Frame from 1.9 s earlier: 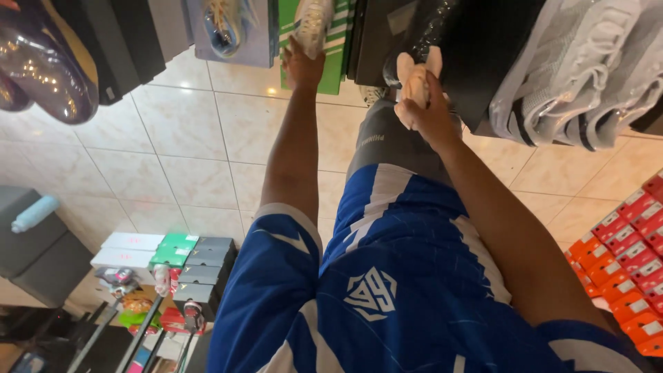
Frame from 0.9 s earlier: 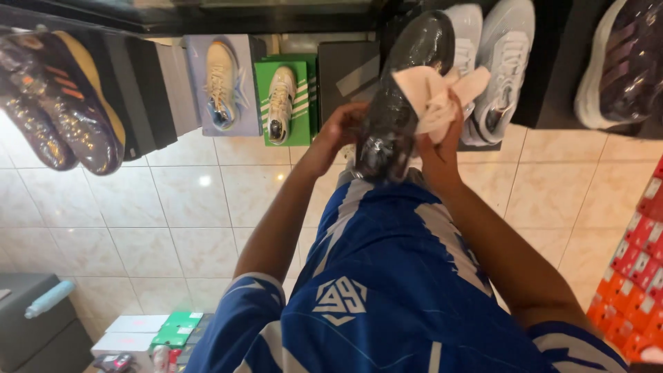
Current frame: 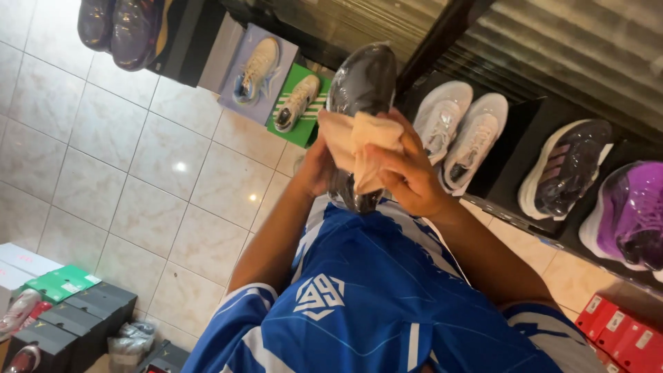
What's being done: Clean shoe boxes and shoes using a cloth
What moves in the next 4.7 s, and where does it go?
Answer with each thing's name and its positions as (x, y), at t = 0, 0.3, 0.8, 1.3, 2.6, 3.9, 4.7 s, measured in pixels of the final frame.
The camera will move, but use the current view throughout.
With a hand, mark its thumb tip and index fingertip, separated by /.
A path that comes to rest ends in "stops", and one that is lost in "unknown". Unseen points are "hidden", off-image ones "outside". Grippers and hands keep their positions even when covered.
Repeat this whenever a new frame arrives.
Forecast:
pale peach cloth: (363, 145) (338, 65) outside (299, 103) (196, 130) (325, 186) (350, 157)
black plastic-wrapped shoe: (363, 109) (333, 142) (273, 84) outside (241, 81) (311, 136) (294, 133)
black Adidas shoe box: (353, 117) (353, 117) (353, 117) (353, 117) (353, 117) (353, 117) (339, 149)
left hand: (351, 143)/(349, 117) (326, 140)/(328, 112) (251, 83)/(258, 44) (188, 1)/outside (176, 91)/(210, 98) (308, 156)/(311, 127) (333, 140)/(330, 132)
right hand: (374, 175)/(359, 157) (337, 92)/(330, 68) (295, 30)/outside (312, 72)/(290, 68) (205, 139)/(193, 128) (328, 185)/(337, 179) (358, 152)/(368, 150)

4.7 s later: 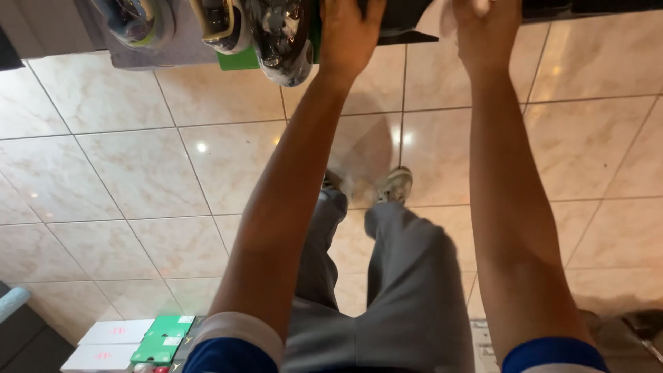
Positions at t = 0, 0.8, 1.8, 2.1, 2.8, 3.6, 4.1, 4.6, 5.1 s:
pale peach cloth: (440, 19) (476, 52) (484, 163) (467, 128) (458, 136) (444, 158) (403, 130) (430, 166) (439, 166)
black Adidas shoe box: (402, 16) (417, 53) (428, 141) (437, 117) (481, 130) (462, 118) (470, 119) stops
left hand: outside (381, 45)/outside (358, 125)/(369, 103) (381, 104)/(385, 84) (416, 113)/(419, 99) (390, 98)/(405, 78) (406, 105)/(420, 75) (409, 108)/(422, 79) (414, 111)/(428, 81)
right hand: outside (493, 44)/(503, 9) (489, 168)/(489, 163) (469, 124)/(477, 116) (459, 140)/(475, 123) (452, 140)/(445, 138) (405, 135)/(397, 131) (437, 166)/(421, 153) (449, 146)/(453, 144)

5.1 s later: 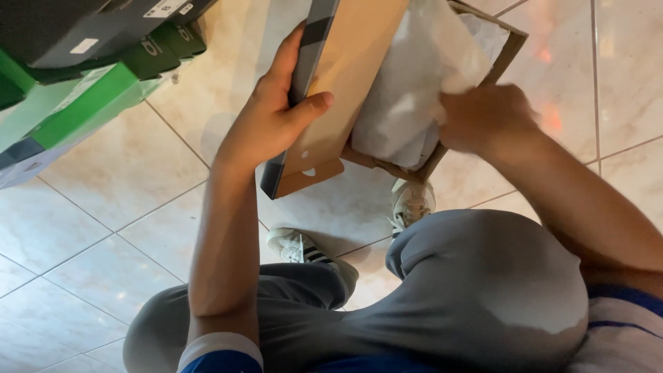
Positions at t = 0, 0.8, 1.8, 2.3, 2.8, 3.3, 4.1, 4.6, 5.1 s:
pale peach cloth: (440, 179) (472, 160) (396, 67) (354, 15) (374, 3) (483, 119) (466, 140) (382, 48) outside
black Adidas shoe box: (399, 88) (396, 90) (378, 102) (373, 93) (377, 88) (407, 77) (435, 70) (453, 76) (449, 76)
left hand: (325, 104)/(315, 28) (321, 99)/(310, 24) (288, 83)/(276, 26) (299, 78)/(284, 18) (304, 83)/(288, 19) (352, 102)/(327, 9) (380, 94)/(353, 53) (372, 105)/(367, 70) (382, 102)/(361, 63)
right hand: (451, 123)/(460, 115) (494, 171)/(488, 127) unknown

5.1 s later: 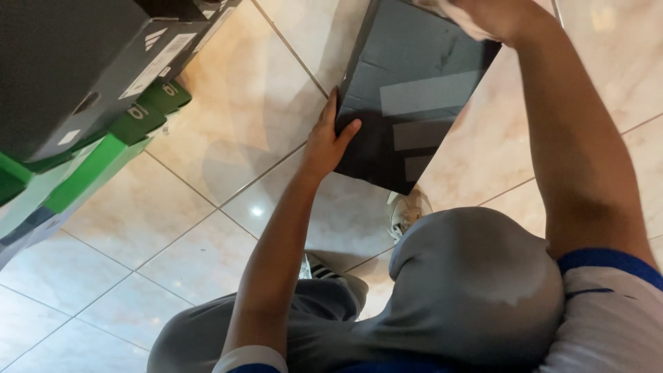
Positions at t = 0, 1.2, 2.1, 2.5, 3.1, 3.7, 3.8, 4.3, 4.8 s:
pale peach cloth: (451, 10) (540, 49) (417, 197) (545, 35) (508, 49) (457, 70) (287, 94) (214, 82) (313, 161)
black Adidas shoe box: (414, 93) (436, 60) (452, 55) (442, 70) (462, 53) (439, 79) stops
black Adidas shoe box: (78, 62) (78, 62) (78, 62) (78, 62) (78, 62) (78, 62) (78, 62) outside (134, 116)
left hand: (357, 122)/(334, 87) (414, 95)/(394, 52) (405, 108)/(383, 78) (396, 63)/(401, 28) (384, 96)/(379, 59) (140, 108)/(34, 62) (139, 121)/(47, 75) (110, 140)/(104, 124) (136, 244)/(115, 185)
right hand: outside (557, 29)/(548, 1) (414, 182)/(399, 175) (504, 75)/(538, 30) (479, 101)/(476, 109) (486, 90)/(500, 38) (330, 100)/(308, 56) (100, 38)/outside (253, 129)/(231, 107)

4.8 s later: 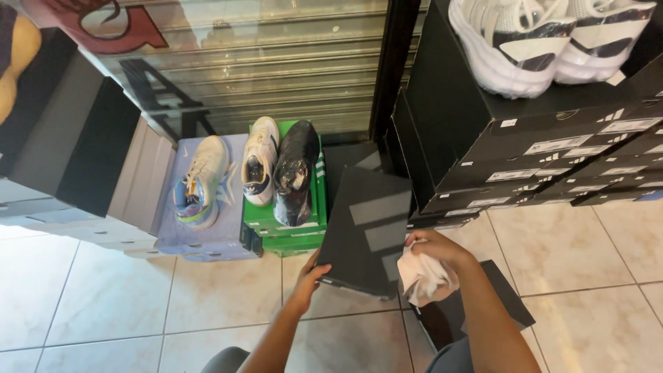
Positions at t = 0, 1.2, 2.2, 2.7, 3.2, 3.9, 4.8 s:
pale peach cloth: (425, 276) (415, 253) (352, 301) (354, 250) (333, 284) (392, 275) (414, 355)
black Adidas shoe box: (368, 230) (347, 304) (373, 302) (360, 309) (363, 306) (358, 321) (374, 308)
left hand: (329, 266)/(322, 248) (299, 304)/(305, 301) (316, 305)/(310, 297) (310, 304)/(287, 289) (307, 309)/(282, 292) (350, 290)/(336, 278) (363, 291)/(348, 285)
right hand: (415, 251)/(406, 244) (423, 233)/(419, 233) (349, 313)/(338, 297) (345, 267)/(345, 258) (330, 279)/(330, 278) (398, 269)/(400, 269) (416, 339)/(413, 334)

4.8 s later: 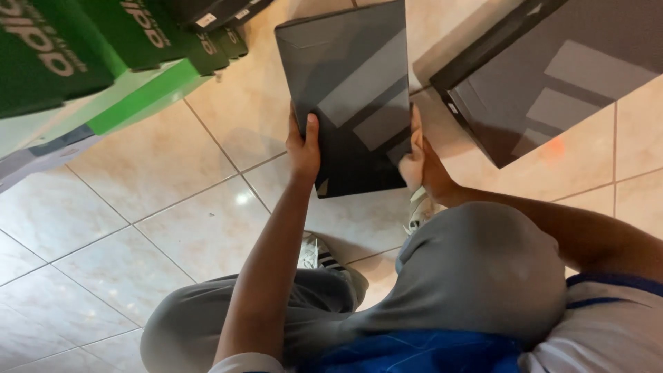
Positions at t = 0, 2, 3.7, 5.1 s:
pale peach cloth: (413, 161) (309, 180) (509, 147) (431, 181)
black Adidas shoe box: (350, 102) (323, 113) (369, 106) (369, 99)
left hand: (314, 111)/(293, 99) (227, 151)/(246, 128) (298, 141)/(302, 97) (350, 147)/(332, 122)
right hand: (416, 140)/(411, 130) (289, 213)/(264, 196) (465, 171)/(456, 172) (414, 179)/(415, 138)

